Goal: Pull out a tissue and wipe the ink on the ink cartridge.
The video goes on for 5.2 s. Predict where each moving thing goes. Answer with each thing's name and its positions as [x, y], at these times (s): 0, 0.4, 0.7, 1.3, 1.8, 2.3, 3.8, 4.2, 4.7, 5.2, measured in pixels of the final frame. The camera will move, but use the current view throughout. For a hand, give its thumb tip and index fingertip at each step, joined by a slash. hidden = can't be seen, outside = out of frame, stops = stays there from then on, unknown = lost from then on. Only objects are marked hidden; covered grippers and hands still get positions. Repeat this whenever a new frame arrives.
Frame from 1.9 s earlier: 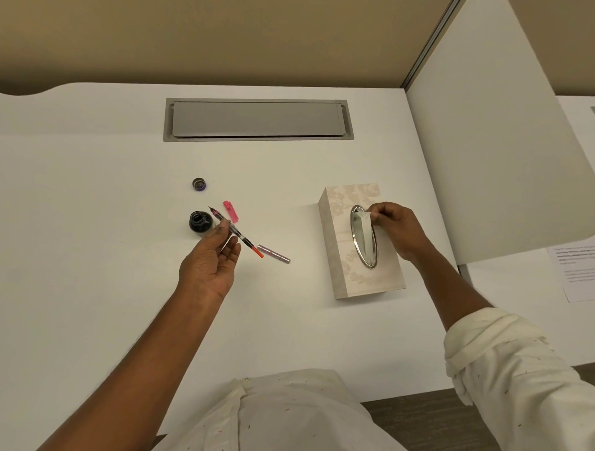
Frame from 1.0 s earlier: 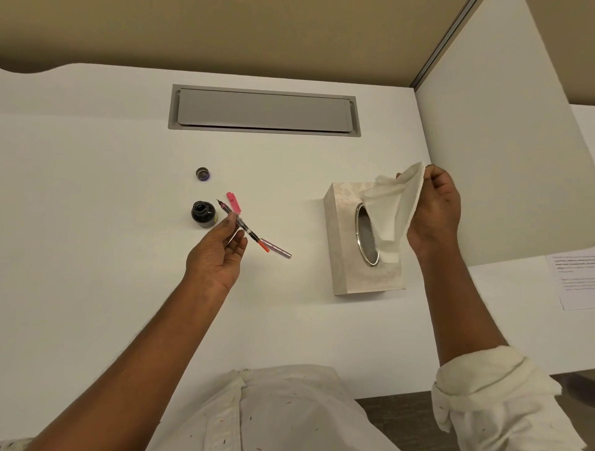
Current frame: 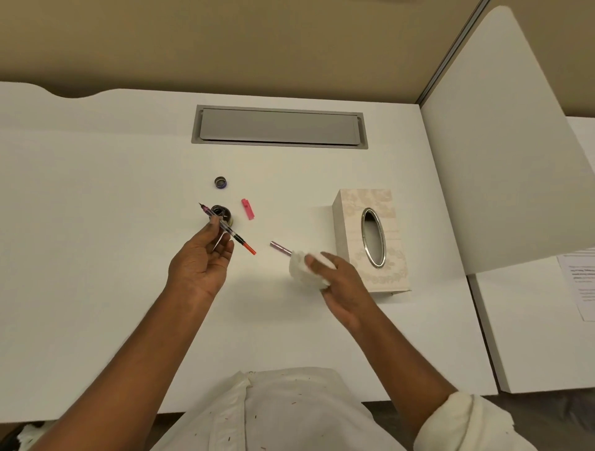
white paper tissue: [308, 270] [321, 258] [327, 231] [246, 220] [224, 212] [228, 210] [235, 239] [240, 246] [242, 251] [239, 256]
pen nib section with red-ended ink cartridge: [228, 229] [235, 246] [227, 260] [212, 271] [207, 259] [214, 255] [216, 273] [219, 277] [216, 277] [230, 258]
left hand: [218, 218]/[219, 221] [225, 234]/[223, 235] [219, 245]/[219, 247] [210, 255]/[212, 254] [209, 241]/[211, 242] [215, 237]/[218, 239] [231, 260]/[221, 263] [234, 263]/[220, 268] [231, 264]/[219, 270] [229, 258]/[227, 263]
right hand: [308, 258]/[309, 260] [331, 249]/[325, 248] [318, 227]/[323, 223] [250, 223]/[256, 215] [229, 218]/[232, 216] [238, 209]/[230, 214] [241, 242]/[231, 232] [239, 250]/[235, 240] [248, 252]/[235, 245] [239, 247]/[246, 243]

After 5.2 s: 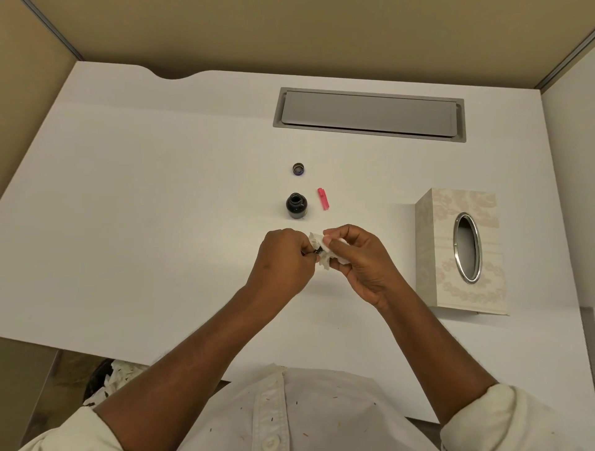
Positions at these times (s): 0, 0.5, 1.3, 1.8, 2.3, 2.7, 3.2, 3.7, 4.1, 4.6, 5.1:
white paper tissue: [324, 251] [333, 253] [330, 261] [337, 242] [330, 229] [327, 226] [311, 207] [302, 207] [298, 208] [319, 197] [311, 204]
pen nib section with red-ended ink cartridge: [314, 252] [316, 252] [311, 264] [312, 251] [314, 255] [318, 244] [318, 236] [312, 238] [312, 237] [306, 244] [300, 246]
left hand: [314, 252]/[311, 257] [316, 248]/[316, 253] [315, 261]/[313, 266] [312, 256]/[308, 258] [316, 247]/[316, 242] [314, 235]/[318, 229] [317, 233]/[319, 222] [313, 231]/[311, 220] [308, 230]/[310, 221] [309, 233]/[309, 226] [306, 229]/[303, 234]
right hand: [325, 242]/[333, 239] [329, 249]/[332, 240] [324, 258]/[331, 255] [349, 233]/[338, 239] [340, 227]/[337, 228] [333, 227]/[334, 222] [321, 217]/[323, 212] [315, 220]/[315, 215] [310, 218]/[312, 214] [323, 215]/[328, 213] [316, 219]/[322, 216]

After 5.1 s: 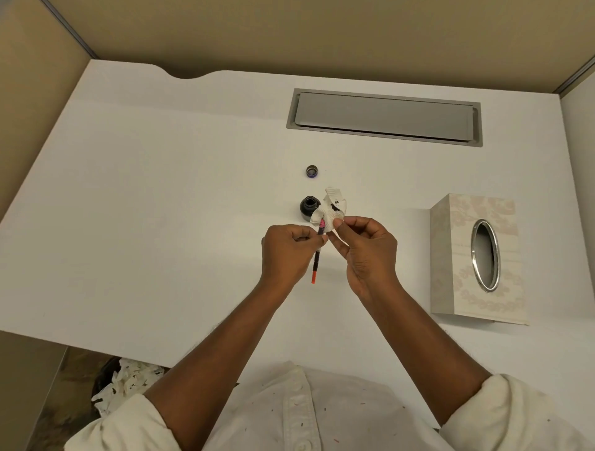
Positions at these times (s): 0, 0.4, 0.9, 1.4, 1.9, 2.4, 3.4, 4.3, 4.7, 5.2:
white paper tissue: [330, 209] [329, 211] [334, 214] [343, 213] [337, 203] [337, 207] [343, 213] [333, 215] [329, 215] [332, 210]
pen nib section with red-ended ink cartridge: [318, 251] [317, 250] [316, 250] [330, 247] [333, 249] [332, 256] [330, 260] [337, 251] [334, 250] [337, 245]
left hand: [325, 234]/[321, 239] [324, 234]/[318, 239] [324, 234]/[320, 242] [329, 232]/[331, 229] [329, 237]/[335, 233] [330, 244]/[335, 244] [335, 244]/[332, 245] [338, 243]/[343, 233] [334, 241]/[336, 227] [338, 240]/[343, 226]
right hand: [335, 224]/[342, 221] [335, 224]/[342, 221] [338, 226]/[343, 225] [343, 224]/[343, 221] [341, 218]/[345, 217] [341, 222]/[344, 222] [344, 225]/[345, 225] [330, 228]/[333, 229] [329, 230]/[331, 227] [332, 224]/[334, 224]

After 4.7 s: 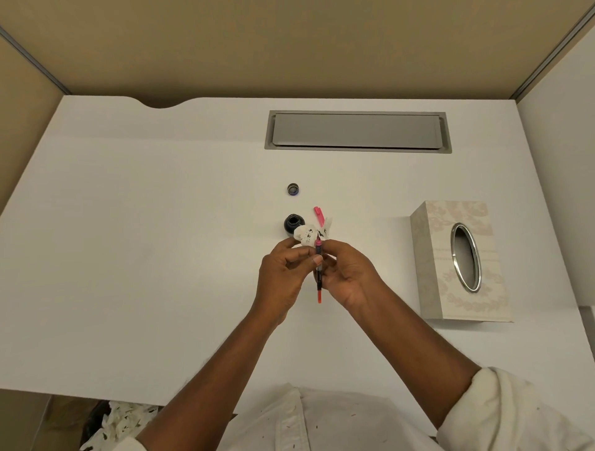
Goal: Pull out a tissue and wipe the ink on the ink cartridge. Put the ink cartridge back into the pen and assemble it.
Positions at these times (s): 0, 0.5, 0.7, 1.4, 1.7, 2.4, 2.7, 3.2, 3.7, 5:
white paper tissue: [311, 233] [313, 229] [308, 228] [303, 229] [301, 229] [309, 232] [307, 235] [309, 230] [300, 216] [344, 239]
pen nib section with red-ended ink cartridge: [319, 268] [321, 262] [320, 262] [318, 259] [319, 259] [325, 262] [322, 263] [316, 250] [311, 230] [348, 248]
metallic pink pen barrel: [368, 266] [368, 266] [368, 266] [368, 266] [368, 266] [368, 266] [368, 266] [368, 266] [374, 259] [476, 365]
left hand: [318, 259]/[319, 245] [322, 258]/[325, 243] [322, 254]/[323, 239] [319, 252]/[320, 237] [318, 252]/[319, 237] [325, 254]/[328, 239] [321, 255]/[322, 243] [311, 243]/[310, 234] [301, 223]/[302, 217] [344, 245]/[342, 239]
right hand: [312, 248]/[313, 245] [315, 242]/[317, 242] [312, 238]/[314, 241] [310, 245]/[310, 243] [311, 247]/[313, 244] [317, 248]/[316, 252] [322, 250]/[315, 251] [371, 271]/[374, 261] [374, 265]/[371, 264] [403, 281]/[401, 289]

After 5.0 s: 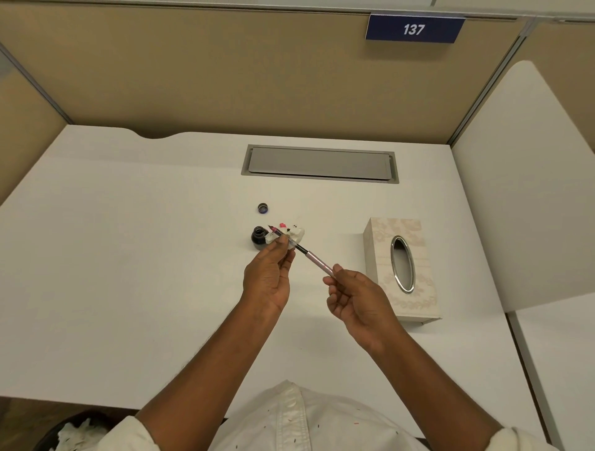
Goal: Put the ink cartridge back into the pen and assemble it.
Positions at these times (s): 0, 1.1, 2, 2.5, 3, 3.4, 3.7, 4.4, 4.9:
white paper tissue: [288, 234] [291, 240] [291, 244] [293, 248] [293, 249] [300, 256] [298, 258] [290, 256] [283, 254]
pen nib section with red-ended ink cartridge: [292, 242] [287, 243] [286, 245] [288, 249] [290, 250] [297, 255] [294, 257] [285, 256] [283, 252]
metallic pink pen barrel: [321, 264] [318, 265] [316, 266] [317, 267] [312, 274] [319, 277] [308, 275] [297, 273] [294, 270]
left hand: [288, 239]/[287, 235] [290, 246]/[291, 241] [290, 249]/[290, 246] [292, 252]/[292, 250] [292, 253]/[295, 249] [299, 260]/[303, 255] [295, 265]/[298, 261] [286, 264]/[291, 261] [286, 264]/[286, 258]
right hand: [334, 268]/[332, 274] [321, 274]/[333, 266] [331, 263]/[321, 283] [333, 263]/[321, 289] [328, 268]/[319, 287] [310, 282]/[322, 282] [310, 280]/[314, 291] [297, 275]/[301, 285] [288, 271]/[292, 276]

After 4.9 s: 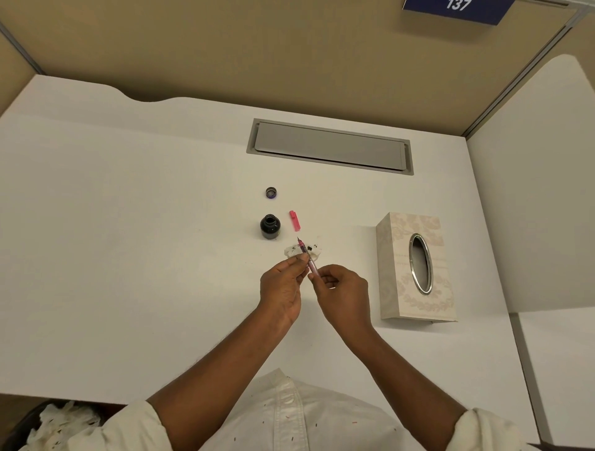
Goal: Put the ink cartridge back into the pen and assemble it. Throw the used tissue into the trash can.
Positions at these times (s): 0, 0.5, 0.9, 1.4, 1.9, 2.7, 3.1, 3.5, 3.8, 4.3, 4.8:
white paper tissue: [304, 251] [272, 245] [244, 250] [238, 249] [232, 252] [225, 255] [227, 255] [219, 259] [182, 294] [64, 426] outside
pen nib section with red-ended ink cartridge: [304, 248] [320, 233] [310, 247] [307, 248] [305, 251] [303, 252] [304, 252] [303, 253] [303, 253] [303, 253] hidden
metallic pink pen barrel: [313, 267] [328, 254] [318, 261] [317, 264] [316, 264] [317, 267] [317, 268] [318, 268] [318, 268] [318, 268] hidden
left hand: [307, 262]/[308, 255] [280, 256]/[276, 251] [252, 261]/[247, 258] [244, 261]/[239, 257] [238, 263]/[232, 260] [232, 267]/[225, 263] [233, 267]/[227, 263] [228, 270]/[221, 268] [193, 299]/[179, 315] [75, 427]/outside outside
right hand: [311, 270]/[314, 275] [326, 255]/[326, 257] [316, 264]/[318, 267] [316, 266]/[318, 270] [315, 268]/[316, 267] [311, 271]/[317, 266] [308, 272]/[318, 266] [297, 260]/[301, 253] [211, 284]/[202, 284] [76, 423]/[73, 414] outside

